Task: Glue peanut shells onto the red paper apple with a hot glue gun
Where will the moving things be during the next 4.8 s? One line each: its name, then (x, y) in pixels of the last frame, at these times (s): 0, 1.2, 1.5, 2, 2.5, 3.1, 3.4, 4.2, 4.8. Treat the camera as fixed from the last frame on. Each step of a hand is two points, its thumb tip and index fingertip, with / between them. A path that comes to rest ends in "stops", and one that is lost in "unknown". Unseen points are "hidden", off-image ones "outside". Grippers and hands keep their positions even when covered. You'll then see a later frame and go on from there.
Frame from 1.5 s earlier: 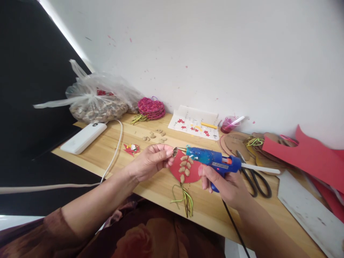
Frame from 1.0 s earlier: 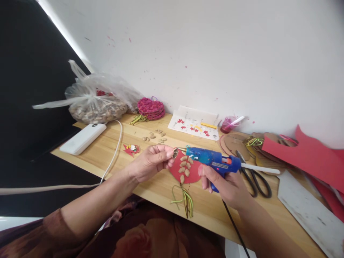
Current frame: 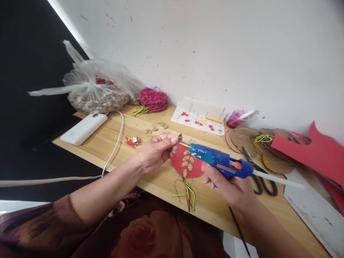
blue hot glue gun: (220, 161) (219, 161) (219, 162) (219, 161) (224, 144) (217, 147) (213, 148) stops
peanut shell half: (180, 138) (178, 139) (177, 139) (176, 139) (184, 153) (186, 163) (182, 167) (180, 169) (181, 170)
left hand: (179, 138)/(173, 147) (177, 139)/(171, 147) (177, 139)/(170, 148) (176, 139)/(170, 147) (185, 157)/(180, 155) (186, 164)/(182, 165) (181, 167)/(178, 168) (180, 168)/(176, 168) (183, 167)/(178, 169)
right hand: (206, 167)/(205, 176) (205, 168)/(201, 170) (205, 168)/(201, 170) (205, 168)/(203, 175) (215, 147)/(209, 153) (207, 147)/(202, 153) (205, 148)/(200, 153) stops

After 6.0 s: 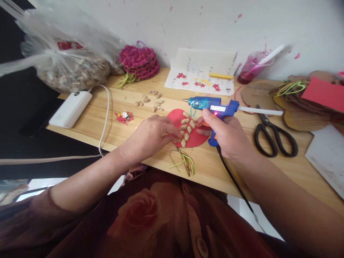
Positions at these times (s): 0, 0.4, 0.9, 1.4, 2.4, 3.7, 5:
left hand: (178, 135)/(183, 138) (177, 136)/(182, 138) (176, 135)/(181, 137) (176, 134)/(181, 138) (179, 137)/(174, 140) (176, 134)/(173, 137) (176, 136)/(172, 138)

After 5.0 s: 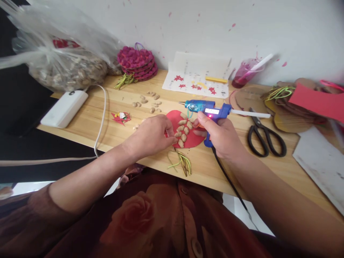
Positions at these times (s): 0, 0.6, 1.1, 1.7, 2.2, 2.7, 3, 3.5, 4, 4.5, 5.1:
left hand: (174, 137)/(169, 139) (176, 139)/(174, 137) (175, 140)/(174, 136) (173, 135)/(174, 136) (181, 143)/(178, 141) (180, 141)/(181, 140) (175, 141)/(180, 137) (183, 146)/(176, 138) (179, 142)/(180, 139) (178, 142)/(179, 136) (172, 135)/(176, 138)

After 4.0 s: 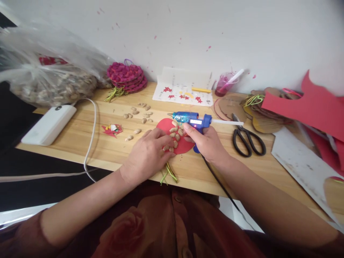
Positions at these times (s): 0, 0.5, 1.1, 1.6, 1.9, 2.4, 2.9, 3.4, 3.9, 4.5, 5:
blue hot glue gun: (193, 120) (194, 119) (193, 120) (193, 120) (193, 119) (193, 119) (195, 120) (192, 120) (193, 121) (193, 120) (233, 101)
peanut shell half: (166, 148) (166, 147) (165, 147) (165, 147) (165, 148) hidden hidden hidden hidden (175, 148) (171, 91)
left hand: (172, 150)/(172, 147) (170, 150)/(171, 144) (164, 144)/(168, 146) (162, 143)/(167, 147) (163, 143)/(166, 147) (170, 144)/(166, 145) (167, 144)/(168, 145) (169, 149)/(172, 148) (168, 149)/(171, 150) (175, 152)/(174, 148) (166, 92)/(169, 96)
right hand: (184, 125)/(179, 124) (183, 125)/(180, 126) (183, 125)/(180, 128) (183, 125)/(182, 131) (183, 124)/(180, 127) (183, 124)/(179, 125) (183, 124)/(179, 125) (183, 124)/(178, 124) (182, 124)/(179, 126) (182, 124)/(180, 128) (218, 107)/(206, 118)

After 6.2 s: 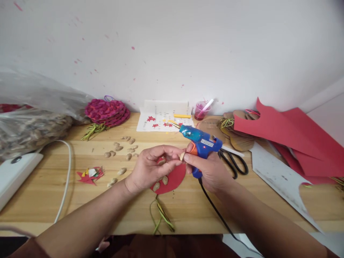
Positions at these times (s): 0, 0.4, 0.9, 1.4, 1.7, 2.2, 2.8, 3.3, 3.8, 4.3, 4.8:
blue hot glue gun: (202, 140) (203, 144) (205, 144) (203, 146) (202, 145) (202, 148) (203, 151) stops
peanut shell half: (182, 156) (181, 158) (180, 155) (180, 152) (179, 154) (159, 138) (160, 141) stops
left hand: (181, 162)/(181, 153) (180, 161)/(177, 159) (182, 159)/(180, 157) (180, 156)/(180, 157) (179, 155)/(178, 156) (158, 137)/(157, 142) (158, 142)/(159, 143) (158, 144)/(160, 147) (158, 144)/(158, 150) (157, 143)/(158, 149) (157, 144)/(159, 147)
right hand: (183, 153)/(188, 153) (182, 156)/(187, 154) (181, 153)/(185, 155) (181, 153)/(184, 156) (182, 153)/(184, 155) (193, 155)/(189, 167) (191, 158)/(189, 171) stops

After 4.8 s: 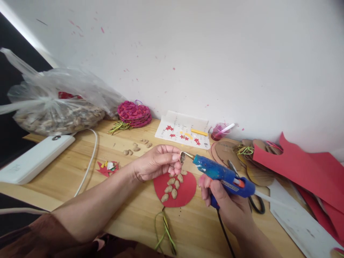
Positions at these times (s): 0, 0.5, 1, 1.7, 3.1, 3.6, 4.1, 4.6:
blue hot glue gun: (224, 176) (223, 176) (224, 175) (223, 175) (217, 172) (224, 173) stops
left hand: (182, 157)/(179, 160) (181, 157)/(179, 159) (181, 156)/(178, 160) (181, 156)/(179, 156) (176, 164)/(176, 161) (181, 156)/(177, 159) stops

